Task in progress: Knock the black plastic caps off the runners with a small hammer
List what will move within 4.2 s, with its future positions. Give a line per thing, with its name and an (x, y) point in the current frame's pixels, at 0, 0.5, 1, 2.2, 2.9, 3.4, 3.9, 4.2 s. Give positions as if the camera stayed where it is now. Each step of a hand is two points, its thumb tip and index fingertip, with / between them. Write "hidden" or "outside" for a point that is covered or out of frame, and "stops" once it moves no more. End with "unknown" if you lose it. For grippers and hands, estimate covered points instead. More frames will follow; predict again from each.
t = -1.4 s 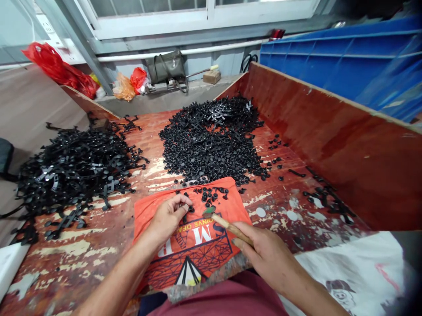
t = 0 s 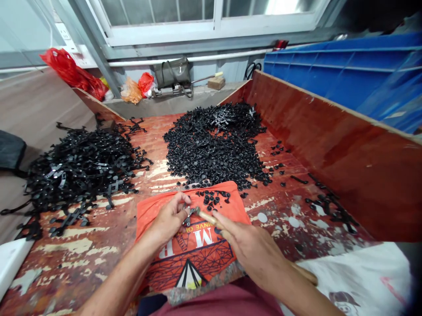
small green-headed hammer with wooden handle: (218, 225) (221, 212) (228, 206) (226, 221) (215, 221) (191, 188) (188, 206) (226, 197)
black plastic cross-shaped runner: (187, 214) (187, 215) (183, 218) (189, 217) (187, 215) (150, 198) (142, 218) (173, 212)
left hand: (195, 209)/(190, 205) (193, 208)/(186, 206) (191, 206)/(184, 205) (196, 206)/(186, 204) (194, 206)/(187, 205) (160, 197)/(151, 186) (150, 213)/(142, 207) (181, 209)/(171, 202)
right hand: (230, 230)/(215, 210) (227, 221)/(214, 198) (237, 216)/(222, 194) (236, 227)/(218, 206) (224, 227)/(212, 204) (196, 197)/(196, 198) (191, 208)/(192, 209) (230, 207)/(219, 194)

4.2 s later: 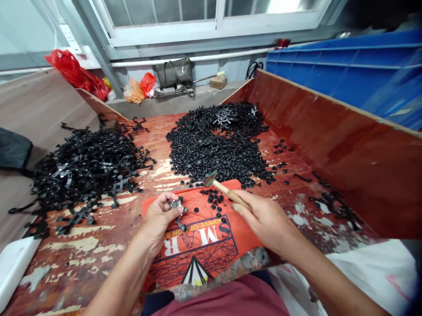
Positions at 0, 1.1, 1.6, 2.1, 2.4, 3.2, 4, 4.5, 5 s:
small green-headed hammer with wooden handle: (231, 195) (219, 218) (235, 202) (250, 205) (248, 205) (249, 210) (258, 208) (253, 224) (253, 227)
black plastic cross-shaped runner: (178, 210) (189, 212) (187, 213) hidden hidden hidden hidden hidden hidden
black plastic cross-shaped runner: hidden hidden hidden hidden hidden (181, 173) (224, 235) (205, 234) (209, 230)
left hand: (187, 207)/(176, 200) (197, 201)/(189, 202) (195, 203)/(189, 200) unknown
right hand: (235, 204)/(224, 192) (231, 224)/(215, 203) (241, 212)/(226, 189) (251, 212)/(239, 206) (250, 213)/(238, 205) (248, 217)/(240, 211) (258, 221)/(249, 218) (257, 238)/(253, 240) (259, 240)/(257, 244)

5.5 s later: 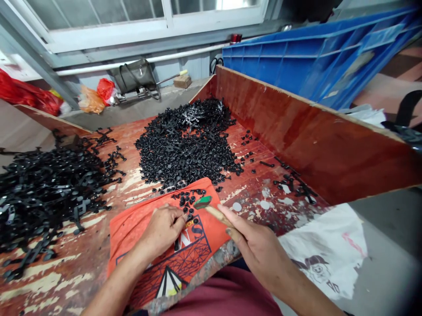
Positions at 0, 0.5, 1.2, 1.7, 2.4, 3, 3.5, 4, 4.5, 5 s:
small green-headed hammer with wooden handle: (222, 219) (212, 224) (220, 220) (215, 228) (211, 228) (207, 214) (208, 215) (206, 213) (208, 215) (211, 223)
black plastic cross-shaped runner: (179, 234) (179, 230) (180, 232) (182, 230) (175, 243) (164, 208) (165, 208) (157, 207) (160, 208) (163, 207)
left hand: (185, 215)/(178, 231) (184, 214)/(179, 230) (183, 216)/(176, 231) (183, 221)/(177, 238) (182, 220)/(179, 237) (174, 212)/(171, 203) (171, 210)/(172, 206) (169, 213)/(163, 208) (171, 211)/(165, 214) (174, 211)/(166, 215)
right hand: (230, 229)/(218, 206) (224, 229)/(211, 208) (228, 226)/(215, 203) (228, 237)/(210, 215) (222, 235)/(208, 213) (213, 219)/(200, 201) (215, 219)/(197, 202) (211, 217)/(199, 201) (215, 219)/(202, 202) (218, 228)/(200, 209)

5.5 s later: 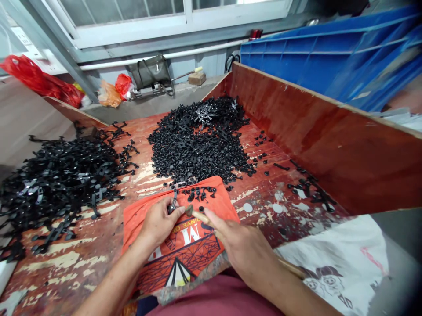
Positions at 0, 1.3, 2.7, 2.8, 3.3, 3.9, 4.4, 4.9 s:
small green-headed hammer with wooden handle: (212, 224) (234, 207) (236, 218) (236, 218) (229, 220) (227, 213) (232, 208) (222, 211)
black plastic cross-shaped runner: (173, 203) (162, 200) (194, 208) (194, 208) (194, 209) (191, 210) (188, 212) (175, 221)
left hand: (184, 209)/(178, 211) (172, 208)/(167, 209) (206, 204)/(196, 200) (206, 205)/(195, 201) (204, 207)/(194, 203) (202, 208)/(193, 204) (198, 208)/(189, 205) (185, 215)/(175, 211)
right hand: (223, 230)/(207, 208) (241, 216)/(227, 194) (241, 228)/(235, 228) (241, 228)/(234, 224) (236, 224)/(219, 204) (234, 223)/(221, 200) (238, 216)/(223, 197) unknown

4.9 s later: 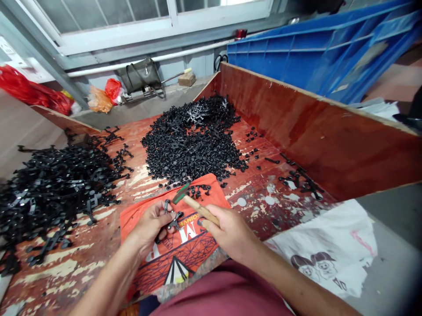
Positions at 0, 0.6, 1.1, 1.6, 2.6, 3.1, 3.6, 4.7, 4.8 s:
small green-headed hammer with wooden handle: (215, 206) (203, 209) (181, 204) (183, 201) (199, 218) (196, 218) (219, 196) (235, 213) (234, 213)
black plastic cross-shaped runner: (171, 219) (167, 219) (152, 224) (146, 229) (169, 218) (165, 222) (174, 216) (188, 209) (188, 210)
left hand: (180, 213)/(171, 210) (176, 212)/(169, 210) (163, 216)/(157, 215) (155, 221)/(147, 220) (176, 212)/(170, 211) (175, 215)/(168, 213) (183, 215)/(176, 209) (197, 207)/(186, 203) (197, 207)/(186, 204)

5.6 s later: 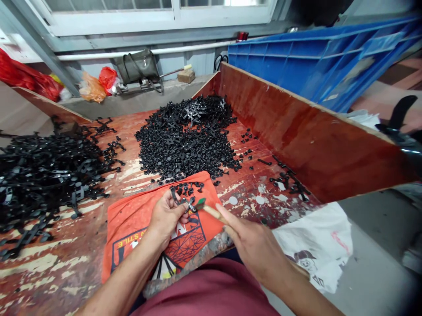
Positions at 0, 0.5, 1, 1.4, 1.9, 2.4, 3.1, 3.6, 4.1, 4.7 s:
small green-headed hammer with wooden handle: (220, 217) (225, 211) (202, 221) (201, 221) (198, 224) (199, 228) (165, 221) (185, 212) (202, 224) (185, 229)
black plastic cross-shaped runner: hidden hidden hidden (189, 145) (162, 139) (146, 195) (139, 242) (132, 290) (153, 239) (163, 240)
left hand: (193, 202)/(179, 201) (193, 209)/(182, 205) (48, 126)/(35, 127) (188, 147)/(187, 144) (167, 139)/(162, 140) (146, 186)/(147, 189) unknown
right hand: (231, 227)/(217, 203) (229, 220)/(216, 197) (208, 228)/(193, 211) (209, 234)/(191, 215) (210, 236)/(198, 231) (212, 230)/(199, 228) (178, 220)/(164, 222) (190, 218)/(187, 223) (203, 232)/(211, 242) (180, 242)/(178, 243)

